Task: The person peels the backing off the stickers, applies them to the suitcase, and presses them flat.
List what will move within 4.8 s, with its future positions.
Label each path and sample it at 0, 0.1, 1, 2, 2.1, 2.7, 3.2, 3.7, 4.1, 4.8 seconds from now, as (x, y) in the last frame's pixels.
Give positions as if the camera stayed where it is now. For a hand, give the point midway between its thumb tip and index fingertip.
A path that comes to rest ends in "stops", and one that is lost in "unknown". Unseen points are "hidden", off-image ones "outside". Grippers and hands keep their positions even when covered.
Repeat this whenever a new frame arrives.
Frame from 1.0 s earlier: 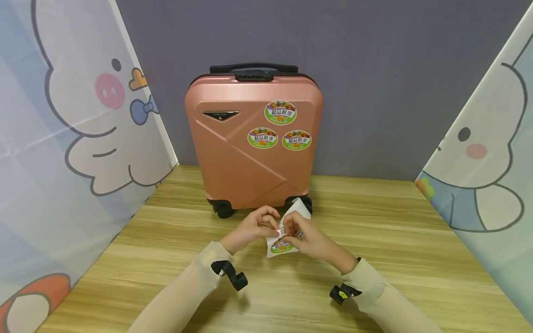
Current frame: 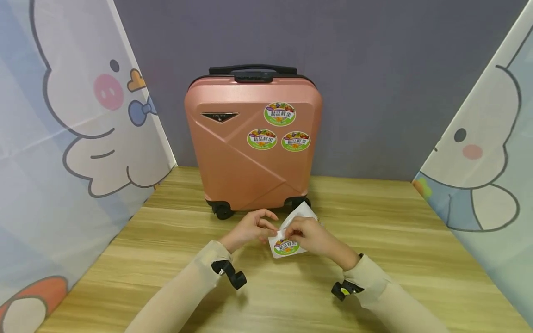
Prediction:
white sticker backing sheet: (291, 229) (290, 230) (289, 232) (289, 234) (290, 233) (293, 241) (292, 257) stops
oval fruit sticker: (286, 247) (287, 246) (291, 246) (296, 245) (295, 244) (292, 240) (290, 235) (289, 233) (285, 230) (281, 221)
oval fruit sticker: hidden hidden hidden hidden hidden (310, 243) (303, 258) stops
left hand: (276, 231) (276, 230) (277, 228) (276, 232) (277, 232) (276, 241) (274, 237) (276, 234) (272, 233) (267, 224)
right hand: (288, 244) (288, 244) (292, 243) (298, 241) (297, 240) (296, 237) (296, 232) (294, 229) (292, 227) (288, 215)

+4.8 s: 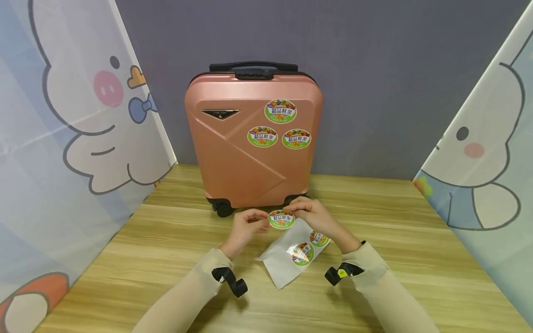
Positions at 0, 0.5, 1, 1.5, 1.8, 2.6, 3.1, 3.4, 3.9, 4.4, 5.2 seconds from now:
oval fruit sticker: (281, 219) (275, 210) (263, 203) (250, 198) (241, 193) (230, 175) (224, 170) (222, 167) (222, 163) stops
left hand: (268, 222) (261, 212) (247, 205) (235, 199) (226, 193) (214, 175) (206, 169) (204, 165) (200, 164) stops
right hand: (288, 213) (282, 204) (272, 197) (259, 192) (251, 188) (237, 177) (233, 171) (233, 167) (234, 163) (233, 167) (232, 167)

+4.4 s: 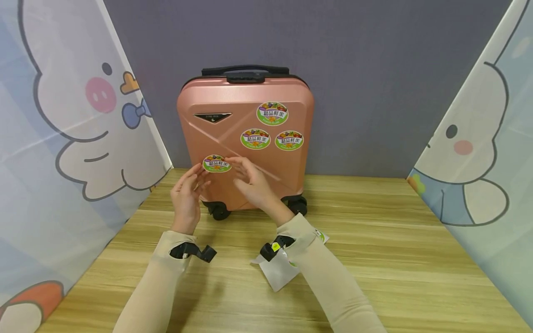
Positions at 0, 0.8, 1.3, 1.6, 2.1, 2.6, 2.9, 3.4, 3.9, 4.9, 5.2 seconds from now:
left hand: (193, 168) (192, 168) (190, 168) (188, 170) (203, 173) (208, 158) (204, 155) (201, 165) (221, 179) (257, 210) (268, 226)
right hand: (227, 169) (226, 170) (222, 174) (226, 174) (234, 173) (236, 174) (237, 175) (240, 179) (249, 188) (287, 211) (291, 223)

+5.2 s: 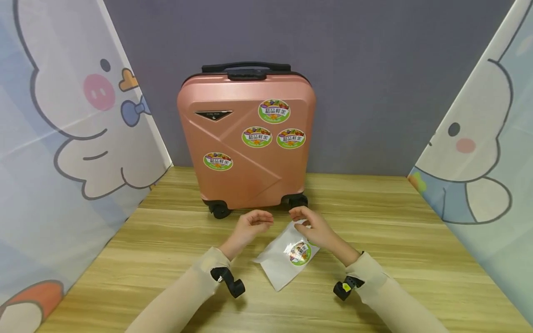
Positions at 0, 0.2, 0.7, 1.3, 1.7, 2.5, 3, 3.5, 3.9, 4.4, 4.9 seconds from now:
white sticker backing sheet: (289, 253) (289, 253) (289, 253) (288, 248) (285, 248) (290, 240) (291, 239) (290, 241) (288, 241) (281, 248) (280, 248)
oval fruit sticker: (300, 253) (300, 253) (300, 253) (296, 248) (294, 249) (298, 241) (298, 240) (301, 240) (299, 240) (295, 248) (296, 244)
left hand: (269, 225) (278, 236) (290, 254) (287, 252) (287, 250) (286, 242) (286, 235) stops
right hand: (292, 222) (296, 228) (301, 239) (298, 249) (294, 251) (294, 249) (297, 250) (297, 250) (297, 246) (293, 249) (292, 253)

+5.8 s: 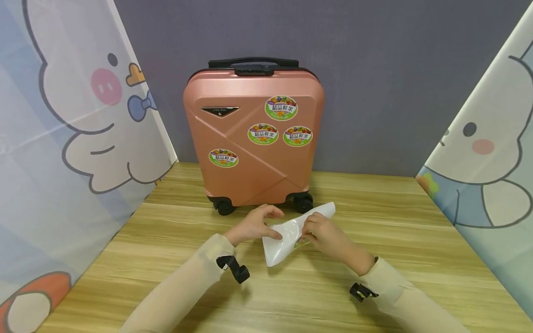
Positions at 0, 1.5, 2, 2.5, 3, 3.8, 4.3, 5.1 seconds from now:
white sticker backing sheet: (292, 233) (295, 241) (296, 242) (295, 243) (292, 240) (302, 246) (299, 246) (296, 244)
oval fruit sticker: (303, 240) (305, 239) (306, 238) (308, 238) (310, 237) (308, 230) (302, 226) (298, 225)
left hand: (283, 231) (281, 241) (279, 241) (278, 240) (276, 239) (272, 235) (273, 240) (286, 226)
right hand: (303, 241) (306, 236) (309, 235) (312, 234) (313, 231) (312, 226) (309, 222) (306, 219)

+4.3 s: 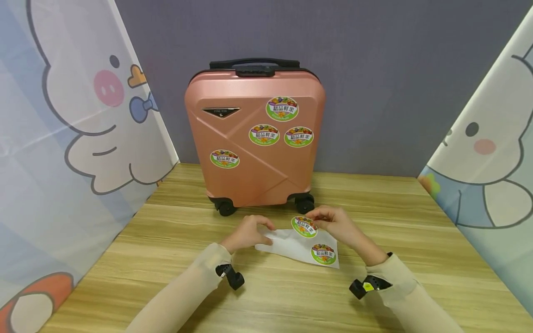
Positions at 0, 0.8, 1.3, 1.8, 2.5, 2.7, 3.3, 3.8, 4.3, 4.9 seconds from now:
oval fruit sticker: (304, 227) (300, 226) (296, 220) (292, 212) (278, 196) (274, 193) (267, 182) (264, 175) (262, 168) (262, 163)
left hand: (274, 241) (287, 227) (282, 222) (277, 213) (264, 200) (259, 196) (250, 188) (247, 182) (245, 175) (244, 173)
right hand: (311, 224) (307, 220) (304, 217) (301, 210) (293, 195) (289, 192) (287, 180) (285, 176) (283, 171) (279, 172)

